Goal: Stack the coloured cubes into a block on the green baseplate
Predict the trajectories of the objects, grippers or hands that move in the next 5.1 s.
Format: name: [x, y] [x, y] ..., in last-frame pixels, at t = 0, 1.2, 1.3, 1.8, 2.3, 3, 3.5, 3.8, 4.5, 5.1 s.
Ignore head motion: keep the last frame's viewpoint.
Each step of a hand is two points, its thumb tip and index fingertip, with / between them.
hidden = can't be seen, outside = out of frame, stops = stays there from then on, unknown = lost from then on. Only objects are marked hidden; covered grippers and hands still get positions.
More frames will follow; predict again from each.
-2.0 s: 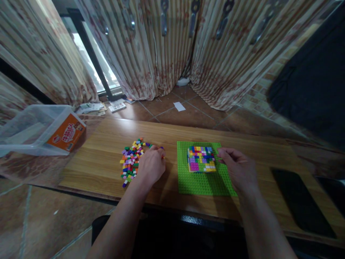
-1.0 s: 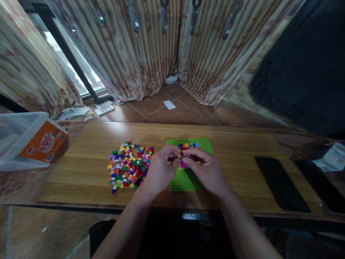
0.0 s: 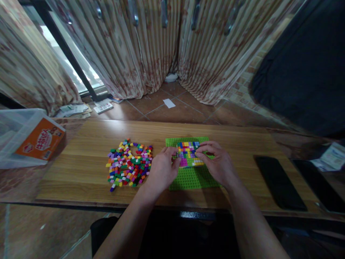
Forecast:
small dark purple brick: hidden hidden hidden hidden [186, 155] [195, 153] [192, 153] [193, 153] hidden hidden
left hand: [177, 159]/[179, 155] [150, 149]/[151, 149] [150, 149]/[151, 149] [156, 146]/[160, 147] [188, 157]/[186, 147] [181, 156]/[181, 153] [180, 155]/[181, 154] [179, 155]/[180, 155] [180, 152]/[181, 153] [188, 155]/[186, 151]
right hand: [197, 153]/[196, 155] [196, 150]/[198, 149] [199, 148]/[199, 147] [207, 144]/[207, 144] [189, 155]/[183, 152] [198, 152]/[193, 151] [194, 154]/[192, 155] [193, 153]/[197, 150] [205, 145]/[208, 146] [189, 155]/[182, 152]

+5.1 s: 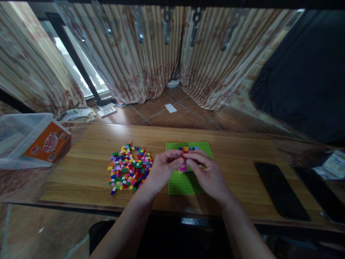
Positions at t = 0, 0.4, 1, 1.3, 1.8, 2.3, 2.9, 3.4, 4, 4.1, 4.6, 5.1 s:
small blue brick: hidden hidden hidden hidden hidden hidden hidden hidden [146, 175] [148, 171] [155, 165] [186, 155]
left hand: [188, 160]/[186, 156] [187, 159]/[185, 155] [179, 162]/[182, 160] [178, 163]/[182, 161] [179, 163]/[182, 161] [170, 158]/[173, 154] [99, 141]/[99, 141] [95, 145]/[96, 143] [111, 145]/[112, 144] [122, 147]/[124, 147] [157, 164]/[156, 171] [165, 160]/[163, 167]
right hand: [188, 160]/[182, 157] [189, 159]/[185, 159] [192, 157]/[188, 156] [192, 156]/[191, 155] [190, 156]/[195, 152] [199, 151]/[205, 149] [148, 180]/[146, 180] [148, 180]/[146, 179] [148, 176]/[147, 179] [149, 172]/[148, 175] [157, 166]/[152, 164] [188, 155]/[186, 152]

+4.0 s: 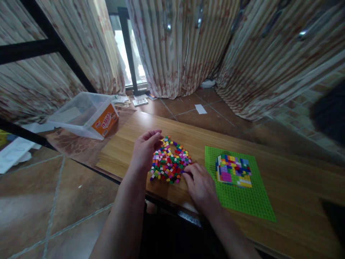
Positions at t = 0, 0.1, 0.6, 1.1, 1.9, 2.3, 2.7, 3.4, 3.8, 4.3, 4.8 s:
small blue brick: [183, 171] [187, 168] [201, 164] [238, 163] [235, 168] [236, 168] [237, 168] [236, 168] hidden hidden hidden
left hand: [164, 134]/[162, 133] [173, 139]/[172, 138] [205, 164]/[200, 171] [217, 163]/[209, 169] [217, 165]/[213, 171] [215, 165]/[214, 171] [217, 168]/[217, 172] stops
right hand: [185, 173]/[183, 175] [188, 169]/[186, 171] [203, 166]/[196, 163] [242, 165]/[238, 161] [238, 169]/[236, 167] [239, 169]/[238, 168] [238, 169]/[239, 168] [238, 168]/[238, 168] [247, 166]/[243, 166] [237, 165]/[239, 163] [238, 166]/[239, 164]

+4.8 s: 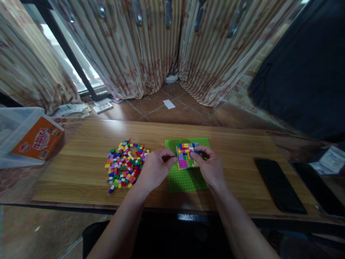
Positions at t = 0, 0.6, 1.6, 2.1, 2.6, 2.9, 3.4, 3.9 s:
right hand: [191, 153]/[194, 151] [189, 158]/[188, 156] [189, 159]/[188, 157] [189, 159]/[187, 157] [188, 159]/[187, 156] [187, 157]/[187, 156] [185, 155]/[188, 155] [184, 155]/[188, 156]

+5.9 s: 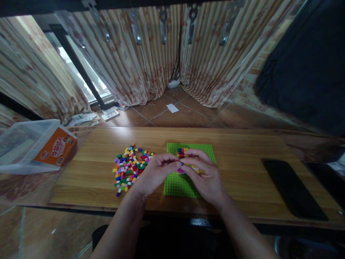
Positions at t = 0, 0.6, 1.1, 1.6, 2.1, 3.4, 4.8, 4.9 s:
left hand: [183, 165]/[182, 168] [184, 165]/[189, 166] [187, 167]/[191, 169] [187, 167]/[191, 168] [186, 167]/[191, 167] [183, 167]/[188, 166] [173, 165]/[177, 169] [178, 163]/[181, 166]
right hand: [183, 166]/[179, 162] [187, 160]/[186, 158] [189, 161]/[188, 160] [193, 158]/[193, 154] [190, 158]/[192, 153] [189, 155]/[190, 153] [191, 153]/[192, 150] [191, 153]/[192, 150]

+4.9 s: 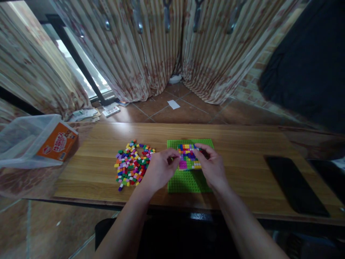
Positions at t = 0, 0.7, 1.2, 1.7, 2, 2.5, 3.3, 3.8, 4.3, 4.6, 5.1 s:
left hand: [179, 159]/[183, 162] [182, 157]/[185, 159] [183, 156]/[183, 160] [181, 157]/[182, 163] [183, 157]/[183, 161] [184, 157]/[186, 160] [183, 157]/[185, 156] [182, 157]/[185, 154] [184, 156]/[187, 153] [157, 154]/[164, 153] [155, 159]/[160, 160]

